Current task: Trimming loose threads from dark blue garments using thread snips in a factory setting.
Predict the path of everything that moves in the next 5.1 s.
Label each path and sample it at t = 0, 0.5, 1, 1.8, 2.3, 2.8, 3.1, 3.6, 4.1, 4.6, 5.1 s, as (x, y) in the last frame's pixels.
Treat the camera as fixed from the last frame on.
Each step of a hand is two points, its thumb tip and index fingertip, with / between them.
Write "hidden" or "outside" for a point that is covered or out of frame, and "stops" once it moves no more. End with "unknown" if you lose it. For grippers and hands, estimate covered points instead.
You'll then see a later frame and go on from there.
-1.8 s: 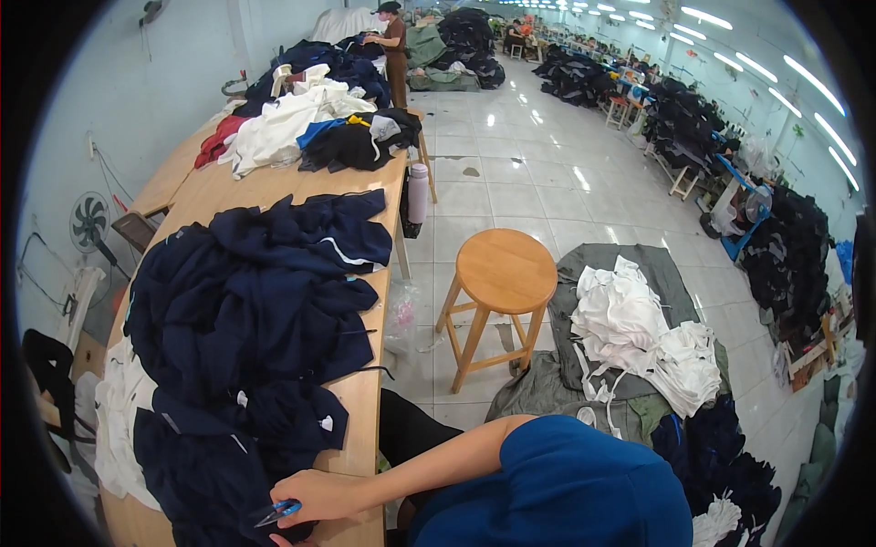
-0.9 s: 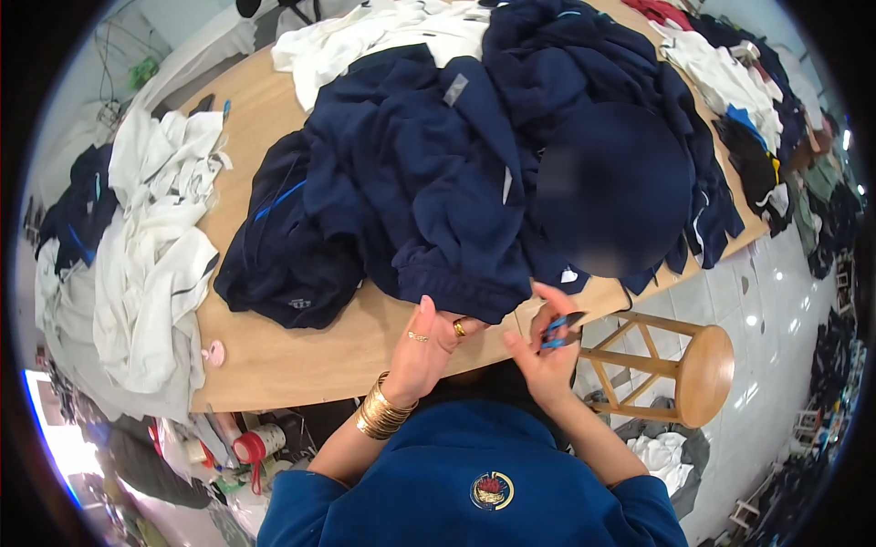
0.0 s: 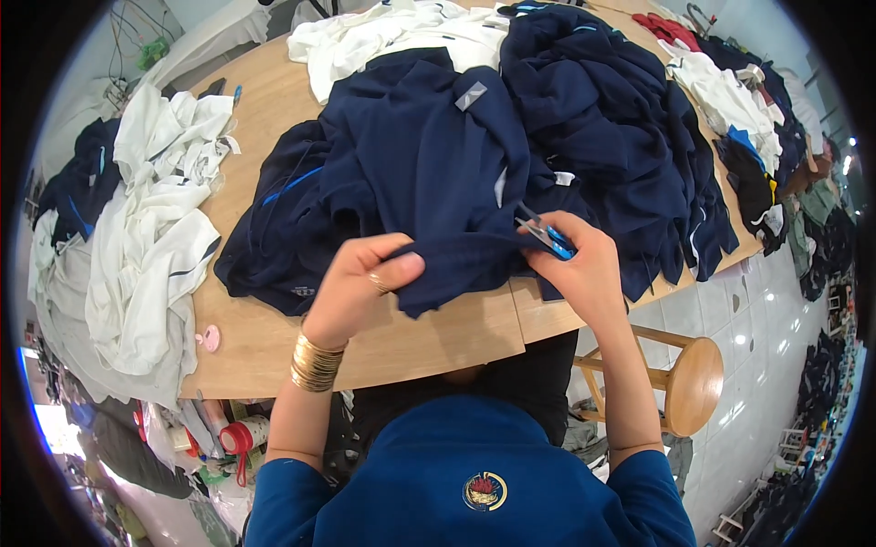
blue-handled thread snips: (546, 235) (621, 205) (630, 228) (639, 259) (533, 282) (562, 267) (602, 246) (686, 252) (754, 263) (775, 238) (766, 258)
navy drawstring pants: (427, 185) (428, 215) (458, 215) (450, 223) (445, 217) (448, 219) (448, 220) (451, 225) (470, 235) (470, 237) (438, 183)
left hand: (416, 258)/(424, 265) (324, 254)/(332, 271) (496, 316)/(500, 277) (447, 306)/(448, 290) (441, 323)/(441, 300) (447, 320)/(447, 310) (438, 317)/(443, 311) (455, 326)/(444, 319) (465, 391)/(464, 351) (367, 289)/(374, 256) (276, 109)/(290, 71)
right hand: (536, 244)/(542, 232) (594, 236)/(583, 226) (568, 257)/(560, 242) (612, 267)/(602, 260) (509, 301)/(507, 284) (534, 279)/(537, 276) (568, 267)/(564, 266) (649, 243)/(645, 230) (731, 246)/(731, 230) (753, 227)/(753, 211) (744, 247)/(746, 245)

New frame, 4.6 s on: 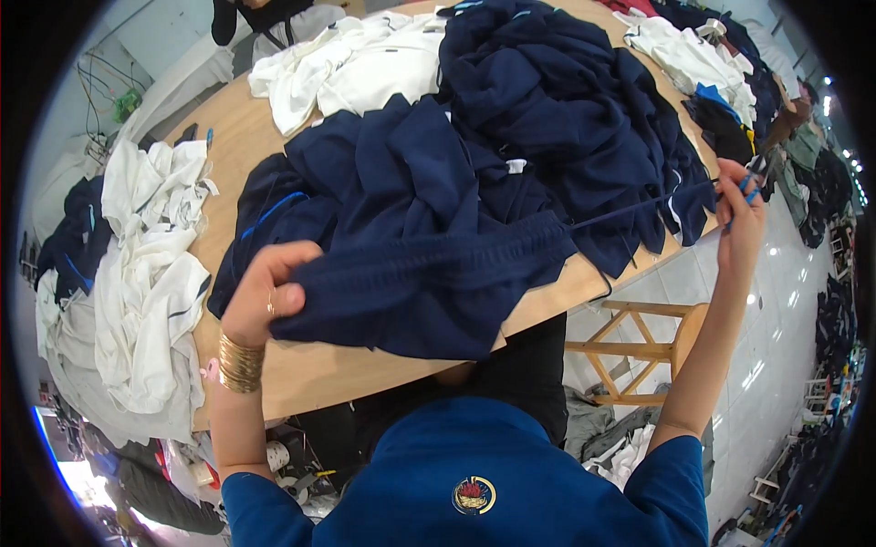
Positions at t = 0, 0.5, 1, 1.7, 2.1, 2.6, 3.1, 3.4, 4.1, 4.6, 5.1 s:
blue-handled thread snips: (750, 183) (748, 208) (767, 211) (815, 202) (787, 234) (606, 250) (477, 260) (485, 279) (501, 262) (510, 282) (510, 274)
navy drawstring pants: (408, 239) (376, 194) (393, 184) (369, 93) (351, 80) (376, 202) (368, 194) (369, 207) (372, 223) (381, 225) (380, 232)
left hand: (312, 302)/(323, 272) (227, 153)/(231, 119) (273, 140)/(285, 109) (212, 34)/(217, 26) (170, 21)/(189, 6) (269, 236)/(277, 194) (413, 272)/(409, 263) (408, 282)/(403, 273) (448, 343)/(449, 324) (432, 317)/(432, 312) (449, 316)/(453, 314)
right hand: (724, 177)/(721, 159) (723, 200)/(725, 198) (747, 204)/(749, 197) (795, 188)/(798, 186) (773, 225)/(777, 220) (598, 253)/(598, 246) (449, 281)/(453, 243) (468, 326)/(462, 293) (491, 315)/(460, 257) (499, 333)/(469, 278) (487, 309)/(468, 275)

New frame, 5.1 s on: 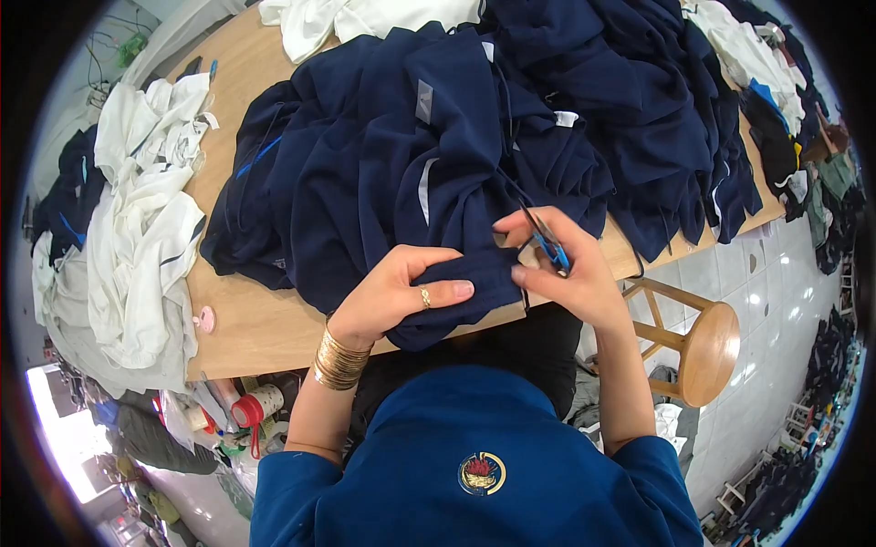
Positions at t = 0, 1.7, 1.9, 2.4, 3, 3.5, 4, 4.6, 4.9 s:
blue-handled thread snips: (549, 246) (552, 311) (550, 310) (546, 308) (544, 309) (541, 310) (544, 307) (526, 312) (526, 310)
left hand: (473, 289)/(476, 284) (485, 308)/(482, 290) (485, 309)/(482, 291) (483, 309)/(480, 292) (481, 306)/(478, 291) (484, 310)/(478, 295) (470, 271)/(454, 292) (476, 267)/(446, 295) (476, 267)/(449, 295)
right hand: (516, 284)/(499, 241) (537, 329)/(556, 295) (533, 324)/(554, 300) (528, 323)/(550, 299) (527, 321)/(549, 302) (526, 324)/(549, 301) (526, 321)/(548, 302) (510, 327)/(536, 302) (508, 326)/(537, 301)

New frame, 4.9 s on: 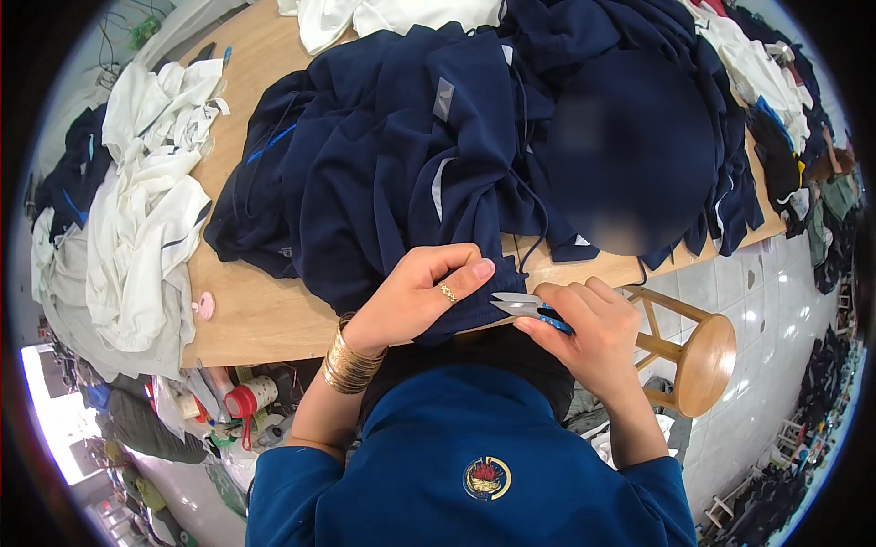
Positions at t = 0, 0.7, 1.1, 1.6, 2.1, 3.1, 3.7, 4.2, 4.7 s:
blue-handled thread snips: (535, 309) (538, 306) (511, 300) (510, 300) (563, 308) (547, 316) (571, 294) (587, 283) (611, 291)
navy drawstring pants: (408, 172) (426, 164) (448, 156) (441, 165) (405, 174) (401, 176) (402, 179) (399, 184) (402, 176)
left hand: (490, 263)/(460, 290) (491, 257)/(462, 283) (441, 268)/(445, 240) (494, 318)/(485, 278) (495, 285)/(494, 288) (500, 287)/(496, 302) (490, 255)/(496, 282) (473, 293)/(471, 300) (495, 292)/(482, 306)
right hand: (517, 323)/(546, 300) (522, 320)/(547, 298) (496, 310)/(519, 288) (506, 313)/(501, 303) (544, 322)/(565, 301) (530, 331)/(553, 303) (514, 329)/(533, 276) (540, 276)/(540, 259) (567, 290)/(564, 283)

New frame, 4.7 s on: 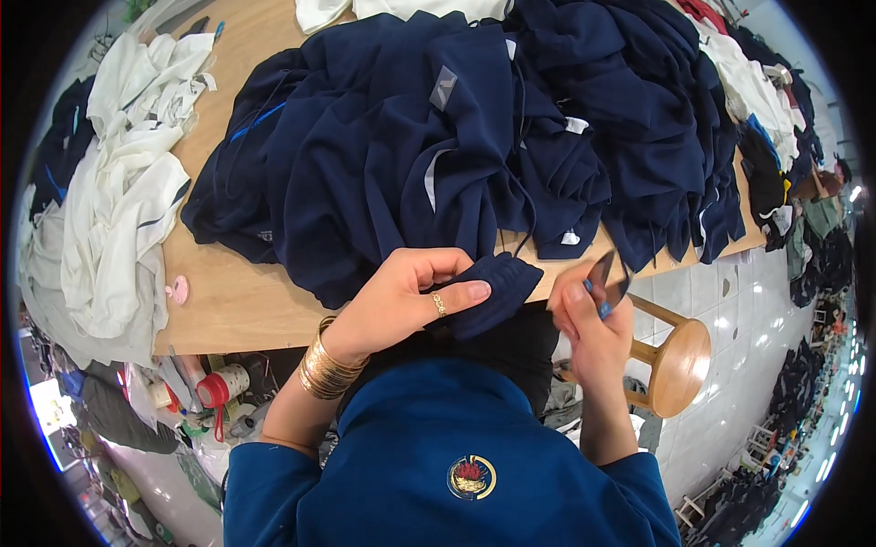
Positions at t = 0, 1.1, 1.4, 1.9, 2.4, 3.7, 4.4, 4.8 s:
blue-handled thread snips: (604, 291) (550, 309) (543, 312) (564, 296) (622, 259) (546, 307) (536, 314) (535, 308)
left hand: (487, 287)/(471, 300) (497, 289)/(475, 306) (496, 291)/(475, 307) (492, 292)/(481, 306) (420, 282)/(416, 274) (482, 277)/(469, 292) (489, 284)/(478, 287) (488, 280)/(473, 281)
right hand: (560, 288)/(556, 281) (536, 321)/(560, 297) (525, 324)/(546, 298) (525, 321)/(540, 276) (579, 267)/(585, 258) (502, 314)/(505, 300) (521, 328)/(543, 294) (522, 320)/(545, 291)

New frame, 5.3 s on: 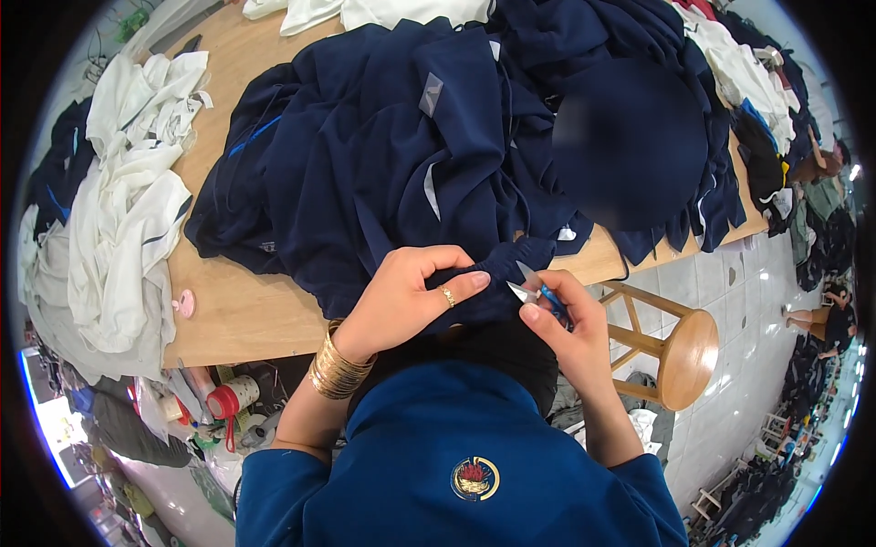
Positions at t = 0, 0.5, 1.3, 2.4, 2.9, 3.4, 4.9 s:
blue-handled thread snips: (542, 295) (550, 304) (578, 289) (542, 310) (568, 303) (562, 296) (612, 291)
navy drawstring pants: (397, 171) (394, 173) (394, 174) (394, 175) (395, 175) (398, 178) (430, 152)
left hand: (483, 278)/(470, 283) (488, 281)/(473, 293) (493, 280)/(474, 292) (492, 287)/(476, 296) (494, 288)/(478, 295) (498, 287)/(498, 299) (518, 245)/(519, 249)
right hand: (521, 311)/(530, 290) (527, 318)/(541, 297) (544, 301)/(550, 273) (525, 325)/(550, 302) (530, 322)/(548, 286) (546, 302)/(530, 272) (587, 286)/(604, 273)

